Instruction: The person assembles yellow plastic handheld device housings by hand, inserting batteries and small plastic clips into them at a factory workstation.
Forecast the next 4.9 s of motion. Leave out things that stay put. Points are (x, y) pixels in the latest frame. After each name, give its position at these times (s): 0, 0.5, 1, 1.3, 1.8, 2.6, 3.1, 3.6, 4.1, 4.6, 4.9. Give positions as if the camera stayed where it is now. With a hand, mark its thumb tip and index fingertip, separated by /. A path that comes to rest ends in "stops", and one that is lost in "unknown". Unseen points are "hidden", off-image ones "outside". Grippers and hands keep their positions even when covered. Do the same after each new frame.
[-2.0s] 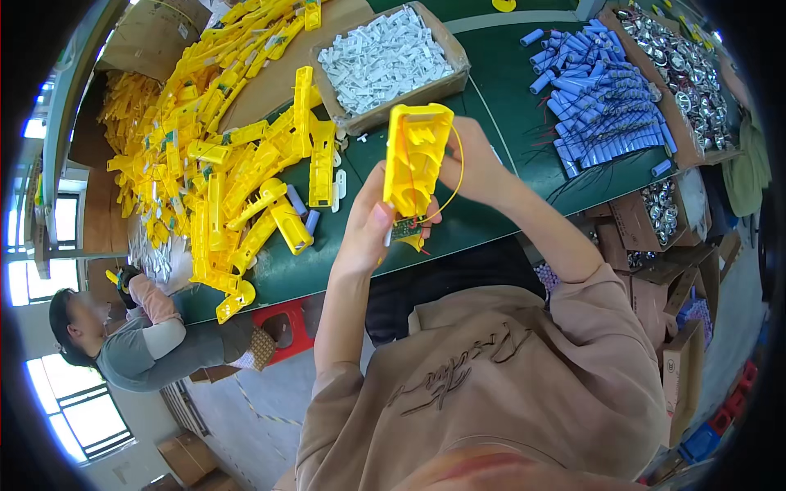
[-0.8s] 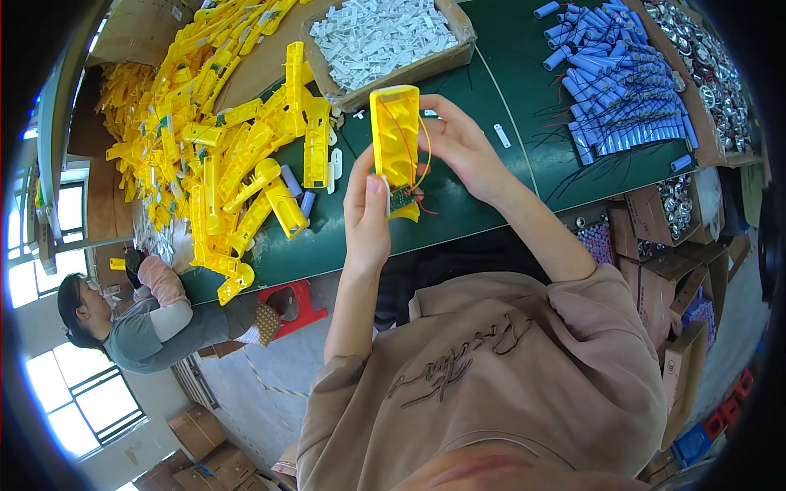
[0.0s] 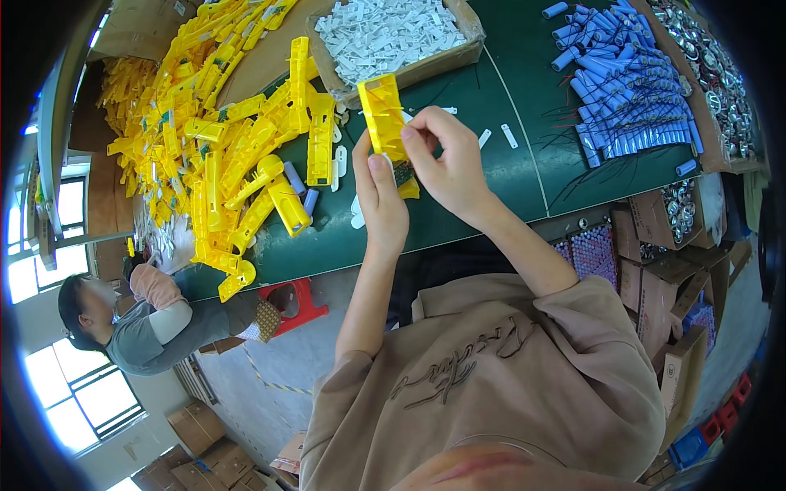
yellow plastic housing with circuit board: (387, 128) (355, 97) (365, 77) (380, 95) (403, 95) (398, 106) (351, 114) (388, 110) (397, 102) (405, 105) (414, 111)
blue cylindrical battery: hidden hidden hidden (564, 66) (415, 102) (395, 93) (336, 98) (386, 116) (390, 94) (402, 96) (411, 102)
small white plastic clip: hidden hidden hidden hidden hidden hidden hidden (380, 41) (406, 38) (368, 46) (375, 51)
left hand: (376, 153)/(376, 125) (344, 119)/(354, 93) (378, 95)/(376, 72) (387, 109)/(384, 82) (405, 117)/(394, 82) (398, 116)/(391, 88) (341, 112)/(340, 97) (380, 130)/(360, 95) (390, 124)/(377, 87) (397, 119)/(383, 89) (400, 125)/(390, 93)
right hand: (405, 135)/(411, 135) (388, 135)/(393, 130) (415, 119)/(408, 100) (573, 71)/(558, 54) (393, 81)/(404, 67) (381, 68)/(387, 67) (379, 45)/(377, 37) (392, 40)/(379, 29) (412, 46)/(400, 35) (380, 42)/(382, 36) (380, 51)/(370, 43)

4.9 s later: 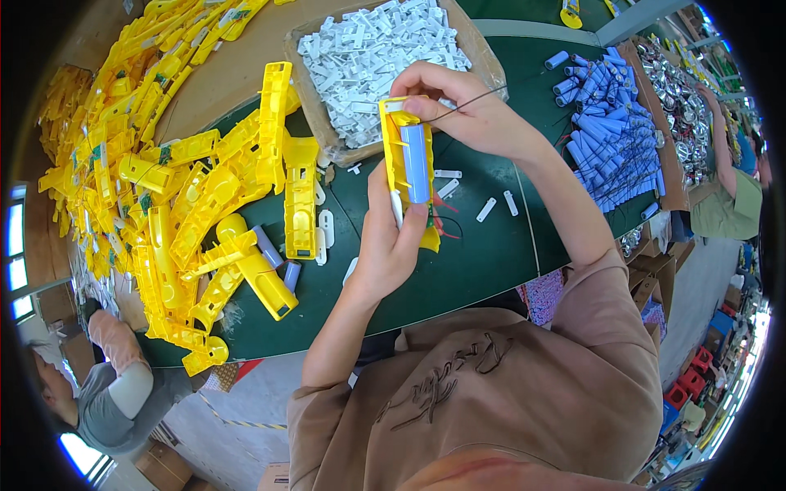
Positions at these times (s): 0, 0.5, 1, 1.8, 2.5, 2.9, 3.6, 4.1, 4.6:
yellow plastic housing with circuit board: (408, 167) (423, 165) (506, 8) (520, 3) (520, 3) (520, 3) (520, 3) (520, 3) hidden
blue cylindrical battery: (415, 163) (425, 155) (507, 5) outside outside hidden hidden hidden hidden
small white plastic clip: (397, 106) (415, 100) hidden hidden hidden hidden hidden hidden hidden
yellow plastic housing with circuit board: hidden hidden hidden (111, 90) (305, 123) (312, 88) (479, 198) (522, 247) (512, 252)
left hand: (414, 201)/(400, 157) (426, 194)/(413, 147) (206, 156)/(185, 138) (135, 94)/(107, 92) (178, 205)/(344, 80) (292, 152)/(329, 128) (471, 232)/(460, 210) (494, 270)/(483, 250) (477, 262)/(493, 241)
right hand: (404, 108)/(390, 92) (421, 138)/(413, 81) outside (491, 42)/(470, 28) (458, 244)/(355, 252) (608, 272)/(561, 243) (542, 158)/(530, 195) (584, 192)/(554, 178) (530, 249)/(538, 195)

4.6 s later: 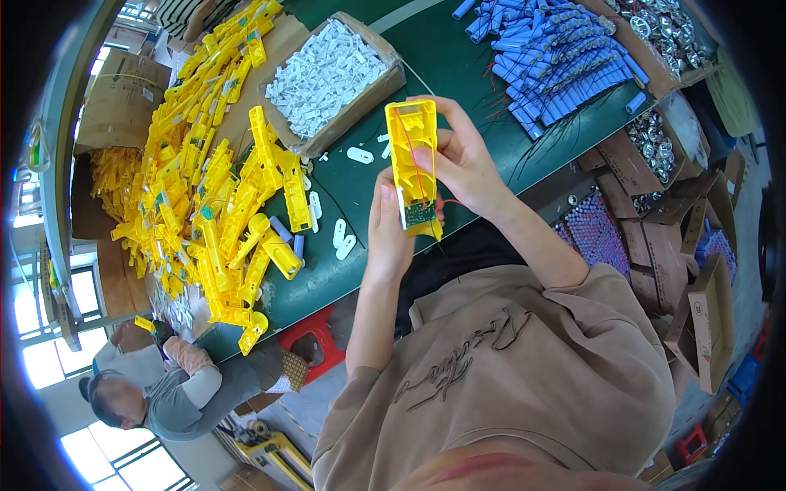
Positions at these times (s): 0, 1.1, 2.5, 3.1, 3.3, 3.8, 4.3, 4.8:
yellow plastic housing with circuit board: (415, 166) (355, 148) (362, 157) (357, 155) (309, 160) (313, 163) (347, 151) (346, 154)
small white plastic clip: hidden hidden (321, 117) (311, 112) (271, 131) (286, 129) (307, 117) (306, 119)
blue cylindrical battery: hidden hidden hidden hidden hidden (489, 33) (353, 137) (342, 145)
left hand: (383, 181)/(414, 168) (347, 173)/(351, 149) (345, 182)/(325, 153) (336, 174)/(329, 148) (309, 173)/(301, 155) (317, 175)/(308, 155) (341, 171)/(320, 145) (339, 169)/(320, 145)
right hand: (412, 152)/(410, 111) (382, 177)/(391, 175) (332, 117)/(319, 111) (319, 101)/(315, 100) (372, 31)/(382, 28) (468, 32)/(460, 24) (318, 130)/(312, 117) (316, 134)/(306, 117)

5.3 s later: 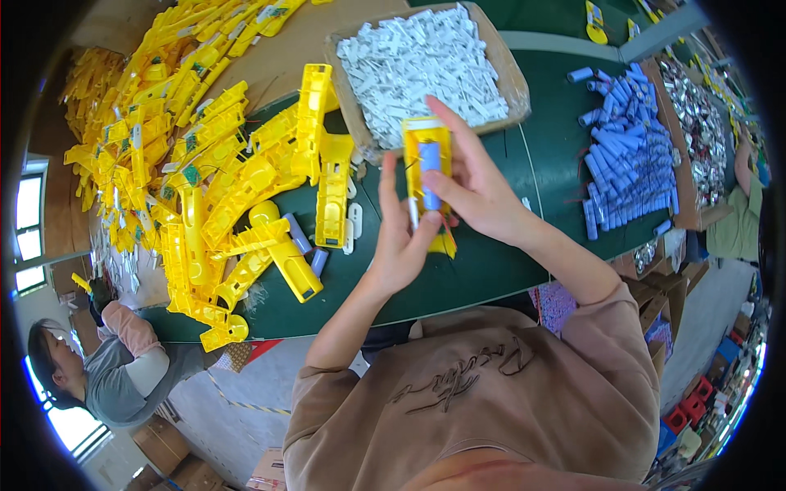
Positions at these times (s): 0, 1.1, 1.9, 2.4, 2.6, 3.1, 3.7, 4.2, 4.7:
yellow plastic housing with circuit board: (429, 182) (575, 19) (575, 19) (575, 19) (575, 19) (575, 19) hidden hidden hidden
blue cylindrical battery: (431, 176) (576, 11) (576, 11) (576, 11) (576, 11) hidden hidden hidden hidden
yellow plastic housing with circuit board: hidden (169, 84) (401, 159) (339, 215) (278, 185) (442, 222) (470, 234) (471, 256) (451, 238)
left hand: (435, 215)/(394, 158) (191, 102)/(155, 85) (264, 209)/(330, 78) (268, 201)/(317, 153) (227, 197)/(262, 143) (436, 239)/(430, 197) (465, 252)/(459, 223) (456, 248)/(478, 233) (430, 238)/(437, 227)
right hand: (434, 174)/(436, 102) outside (471, 191)/(383, 200) (445, 298)/(372, 280) (458, 313)/(426, 276) (495, 213)/(476, 234) (508, 175)/(490, 189) (486, 207)/(487, 189) (468, 231)/(446, 225)

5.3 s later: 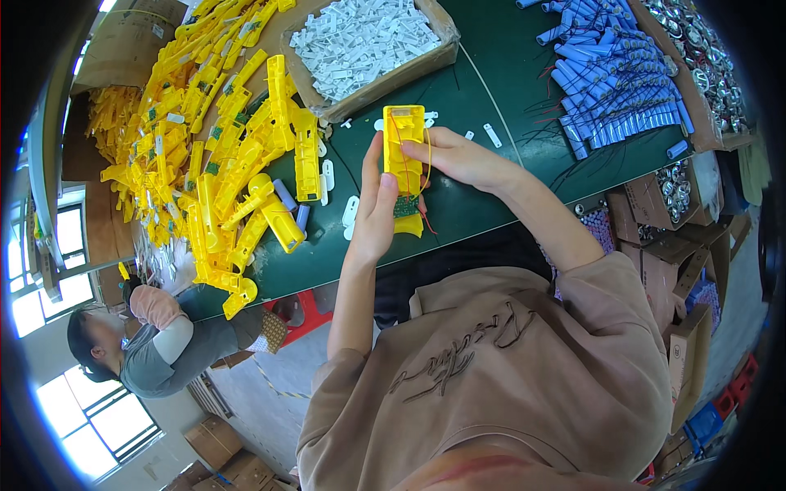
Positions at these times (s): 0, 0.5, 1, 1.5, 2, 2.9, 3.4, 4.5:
yellow plastic housing with circuit board: (404, 166) (372, 147) (376, 139) (355, 121) (371, 79) (383, 94) (392, 97) (355, 103)
blue cylindrical battery: hidden hidden hidden hidden hidden (438, 53) (391, 91) (347, 92)
left hand: (384, 168)/(380, 136) (369, 168)/(366, 135) (372, 153)/(368, 124) (353, 147)/(358, 123) (381, 107)/(376, 85) (398, 120)/(388, 90) (406, 118)/(390, 86) (361, 117)/(358, 97)
right hand: (398, 145)/(392, 165) (406, 142)/(397, 148) (393, 142)/(398, 142) (383, 153)/(390, 150) (398, 125)/(401, 113) (437, 35)/(437, 21) (390, 79)/(382, 66) (392, 17)/(385, 14)

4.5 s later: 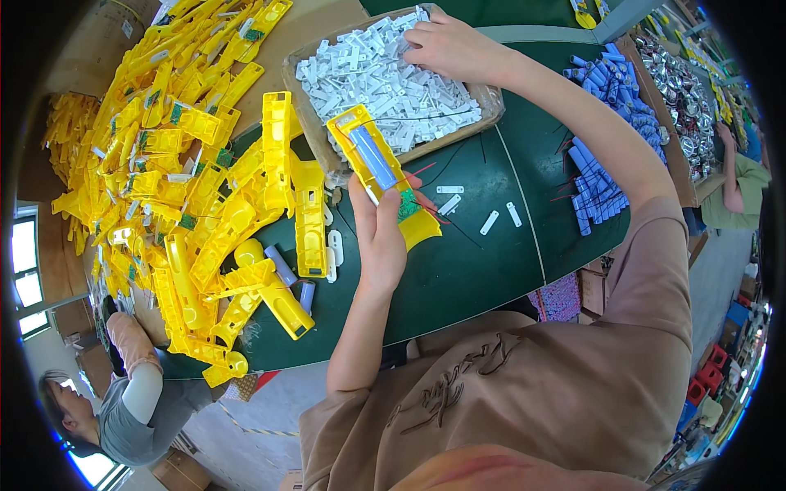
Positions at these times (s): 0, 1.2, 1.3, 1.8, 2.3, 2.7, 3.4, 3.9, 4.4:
yellow plastic housing with circuit board: (381, 172) (438, 181) (451, 192) (457, 197) (452, 199) (449, 198) (446, 185) (444, 177) (487, 18)
blue cylindrical battery: (372, 157) (445, 189) (457, 202) (464, 191) (457, 187) (452, 183) (448, 173) (446, 166) outside
small white plastic clip: hidden (517, 156) (512, 155) (451, 131) (449, 130) (438, 127) (448, 130) (432, 113) outside
left hand: (390, 192)/(383, 164) (443, 219)/(435, 181) (455, 229)/(447, 189) (457, 229)/(457, 184) (454, 223)/(452, 180) (449, 220)/(447, 181) unknown
right hand: (416, 61)/(408, 55) (529, 163)/(524, 150) (526, 160)/(524, 145) (473, 137)/(461, 107) (461, 181)/(446, 127) (448, 172)/(447, 111) (454, 134)/(429, 112) (474, 148)/(436, 96) outside

